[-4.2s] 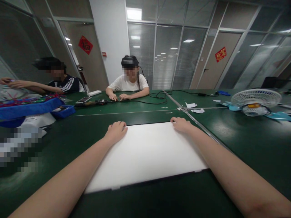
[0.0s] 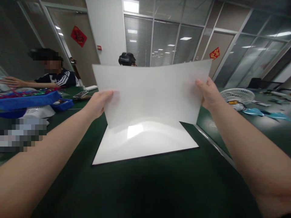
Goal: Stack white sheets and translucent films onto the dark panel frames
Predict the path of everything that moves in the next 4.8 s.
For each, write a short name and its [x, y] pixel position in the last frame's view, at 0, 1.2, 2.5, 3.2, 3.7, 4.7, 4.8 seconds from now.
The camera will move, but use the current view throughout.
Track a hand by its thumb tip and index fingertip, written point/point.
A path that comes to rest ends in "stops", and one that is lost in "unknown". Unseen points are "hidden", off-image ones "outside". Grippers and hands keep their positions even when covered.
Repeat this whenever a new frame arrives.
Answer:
translucent white film with tabs: [152, 97] [147, 128] [144, 137] [144, 126] [148, 111] [148, 108] [149, 108]
left hand: [113, 95]/[116, 95] [120, 122]/[120, 123] [108, 130]/[107, 127] [106, 122]/[108, 120] [107, 116]/[109, 111] [113, 120]/[115, 119] [114, 121]/[115, 118]
right hand: [192, 87]/[192, 83] [176, 113]/[175, 112] [173, 124]/[173, 124] [179, 114]/[177, 114] [189, 111]/[188, 107] [186, 116]/[182, 115] [187, 116]/[183, 115]

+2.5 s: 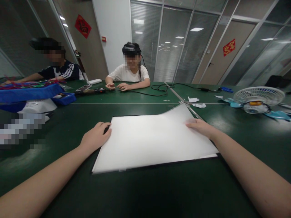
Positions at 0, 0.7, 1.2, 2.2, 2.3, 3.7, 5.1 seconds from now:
translucent white film with tabs: [151, 139] [153, 128] [160, 112] [159, 107] [161, 107] [156, 140] [151, 139]
left hand: [111, 129]/[110, 126] [108, 121]/[111, 119] [109, 116]/[112, 108] [117, 120]/[119, 118] [118, 121]/[119, 117] [117, 129]/[113, 133] [112, 127]/[110, 126]
right hand: [186, 126]/[185, 126] [196, 115]/[193, 115] [213, 114]/[210, 108] [207, 119]/[200, 117] [208, 119]/[201, 117] [196, 131]/[199, 132] [193, 129]/[195, 130]

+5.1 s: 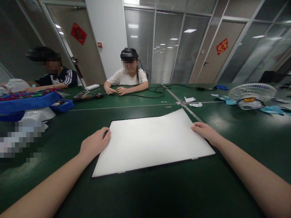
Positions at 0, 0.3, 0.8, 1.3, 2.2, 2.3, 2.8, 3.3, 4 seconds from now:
left hand: [111, 132]/[109, 131] [111, 131]/[109, 131] [112, 132]/[110, 130] [112, 132]/[109, 130] [113, 131]/[113, 130] [110, 129]/[112, 129] [102, 129]/[102, 125] [113, 134]/[113, 135] [112, 131]/[116, 135]
right hand: [191, 129]/[193, 130] [190, 129]/[192, 130] [191, 128]/[192, 130] [193, 128]/[191, 125] [193, 128]/[189, 126] [193, 128]/[190, 126] [193, 128]/[190, 126] [194, 128]/[190, 125] [180, 155]/[170, 150]

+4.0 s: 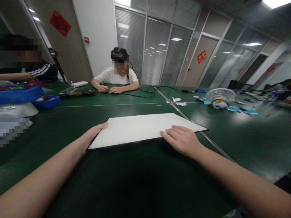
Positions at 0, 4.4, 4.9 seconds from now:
left hand: [109, 124]/[113, 128] [106, 122]/[114, 127] [101, 119]/[106, 121]

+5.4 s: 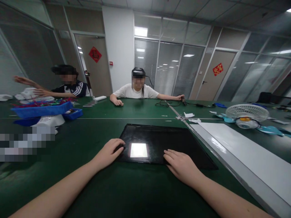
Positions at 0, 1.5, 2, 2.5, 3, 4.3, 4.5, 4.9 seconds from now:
glossy black panel frame: [161, 144] [151, 148] [149, 147] [151, 149] [150, 149] [150, 159] stops
opaque white sheet: [248, 153] [248, 153] [248, 153] [248, 153] [248, 153] [250, 153] [227, 149] [200, 147]
left hand: [123, 148]/[125, 145] [135, 177]/[133, 175] [136, 179]/[136, 170] [128, 181]/[134, 174] [129, 182]/[134, 175] [141, 184]/[151, 169] [138, 188]/[148, 173] [142, 195]/[155, 183]
right hand: [169, 164]/[163, 158] [165, 175]/[162, 172] [165, 175]/[165, 170] [167, 178]/[165, 170] [164, 176]/[163, 168] [229, 153]/[227, 153] [213, 156]/[212, 156] [191, 154]/[189, 155]

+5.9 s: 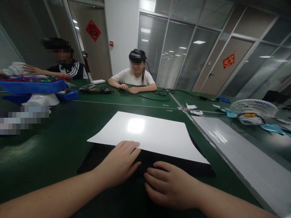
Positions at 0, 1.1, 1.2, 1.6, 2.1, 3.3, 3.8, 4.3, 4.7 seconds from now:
opaque white sheet: [150, 133] [177, 122] [163, 120] [159, 143] [169, 142] [167, 140] [151, 140] [145, 139] [146, 135]
left hand: [138, 161]/[141, 154] [157, 114]/[153, 111] [164, 99]/[157, 97] [148, 119]/[148, 117] [150, 123]/[152, 121] [146, 150]/[152, 141] [132, 177]/[148, 164] [129, 175]/[146, 165] [115, 120]/[117, 118]
right hand: [155, 188]/[145, 183] [150, 212]/[140, 191] [150, 214]/[140, 189] [156, 197]/[147, 186] [154, 189]/[146, 168] [155, 183]/[147, 167] [156, 174]/[146, 165] stops

